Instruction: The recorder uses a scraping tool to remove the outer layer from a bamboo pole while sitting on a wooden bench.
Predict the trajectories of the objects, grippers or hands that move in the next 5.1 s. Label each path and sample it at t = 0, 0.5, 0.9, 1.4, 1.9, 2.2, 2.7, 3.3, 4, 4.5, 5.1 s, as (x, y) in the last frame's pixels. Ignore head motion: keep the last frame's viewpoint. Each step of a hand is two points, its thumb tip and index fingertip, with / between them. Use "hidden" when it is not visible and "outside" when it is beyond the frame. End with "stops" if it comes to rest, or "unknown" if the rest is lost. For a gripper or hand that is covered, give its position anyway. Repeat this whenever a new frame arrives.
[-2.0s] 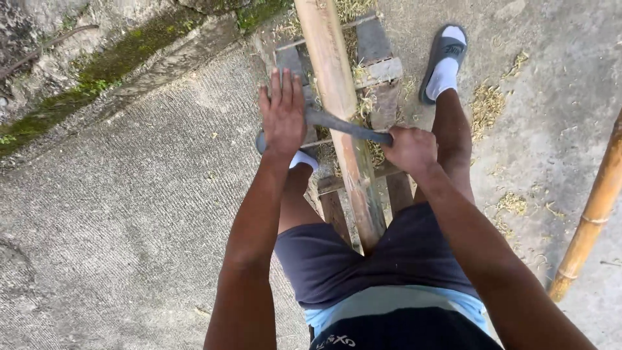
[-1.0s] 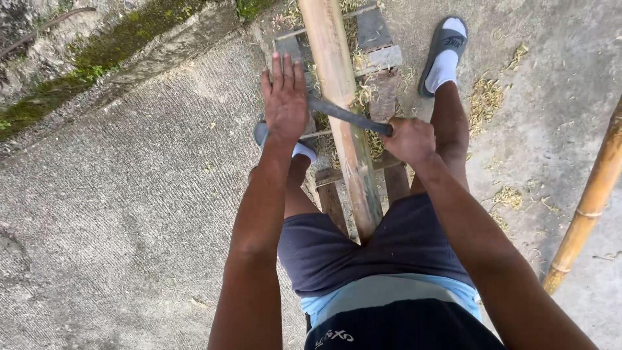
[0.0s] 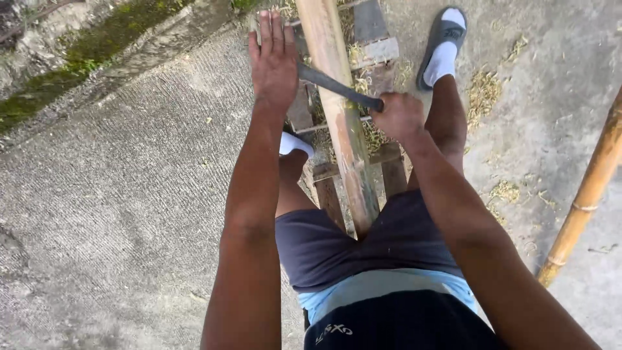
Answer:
long dark metal scraping knife: (336, 87) (337, 98) (338, 102) (340, 84) (342, 92) (341, 68) (344, 90) (347, 69) (345, 82) (347, 80) (353, 95)
left hand: (291, 64)/(291, 27) (295, 73)/(293, 32) (292, 80)/(292, 37) (291, 66)/(286, 21) (295, 74)/(288, 30) (292, 48)/(287, 1) (300, 58)/(300, 16) (309, 51)/(311, 11) (302, 63)/(297, 25) (298, 47)/(298, 2) (316, 48)/(328, 5)
right hand: (374, 116)/(382, 113) (376, 124)/(385, 120) (378, 121)/(389, 118) (380, 104)/(387, 101) (383, 108)/(392, 109) (380, 96)/(388, 96) (379, 114)/(388, 117) (380, 120)/(390, 115) (386, 112)/(395, 111) (384, 105)/(394, 104) (381, 136)/(387, 141)

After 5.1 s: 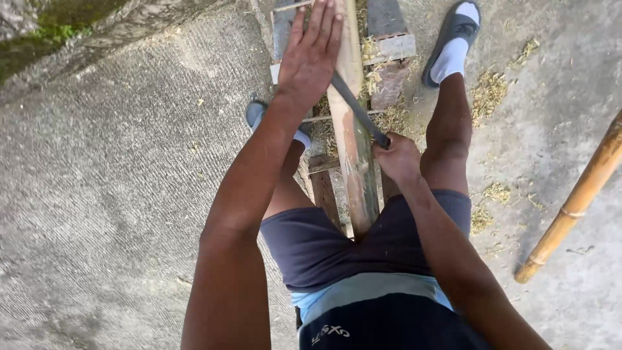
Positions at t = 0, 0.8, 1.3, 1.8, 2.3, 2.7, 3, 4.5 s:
long dark metal scraping knife: (354, 104) (354, 125) (357, 107) (359, 124) (359, 121) (354, 103) (351, 95) (350, 97)
left hand: (320, 54)/(336, 12) (331, 86)/(342, 46) (326, 67)/(353, 23) (338, 74)/(357, 35) (342, 57)/(353, 22) (305, 83)/(304, 44) (301, 76)/(299, 34) (326, 108)/(305, 99)
right hand: (378, 146)/(383, 151) (378, 158)/(382, 152) (374, 142)/(379, 148) (372, 152)/(374, 157) (372, 158)/(374, 156) (393, 121)/(402, 123) (396, 114)/(405, 117) (351, 104)/(376, 100)

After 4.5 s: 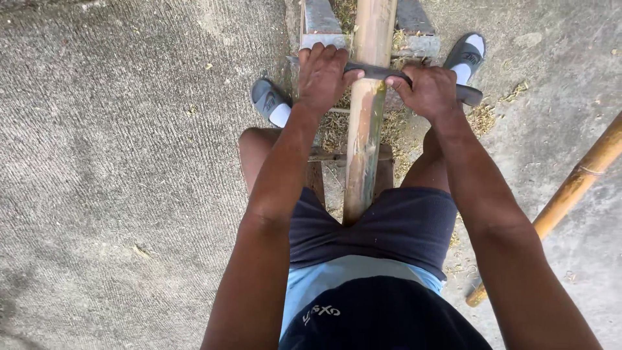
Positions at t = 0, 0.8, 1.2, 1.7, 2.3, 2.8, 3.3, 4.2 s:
long dark metal scraping knife: (387, 75) (391, 175) (381, 91) (376, 104) (386, 191) (386, 129) (379, 93) (387, 198)
left hand: (363, 78)/(344, 66) (368, 171)/(353, 160) (360, 92)/(341, 73) (360, 106)/(338, 88) (365, 193)/(347, 176) (362, 129)/(344, 119) (356, 92)/(335, 78) (362, 198)/(346, 185)
right hand: (386, 81)/(406, 86) (386, 176)/(400, 174) (372, 98)/(390, 102) (369, 107)/(389, 113) (377, 191)/(394, 190) (377, 132)/(394, 137) (369, 96)/(391, 99) (376, 200)/(391, 200)

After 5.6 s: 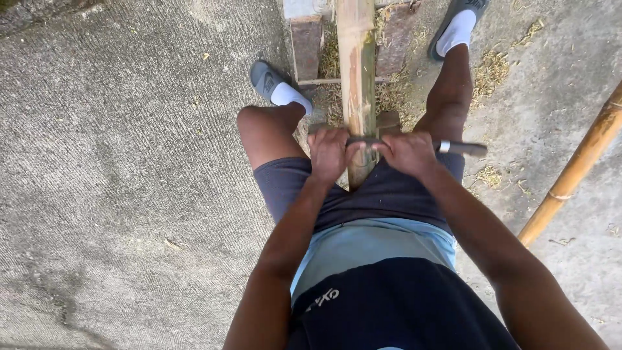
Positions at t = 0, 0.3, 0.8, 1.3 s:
long dark metal scraping knife: (397, 144) (393, 99) (395, 61) (393, 102)
left hand: (365, 142)/(348, 132) (368, 98)/(349, 94) (366, 60)/(342, 53) (364, 103)/(344, 99)
right hand: (374, 144)/(387, 143) (373, 100)/(392, 107) (369, 63)/(389, 65) (370, 102)/(388, 105)

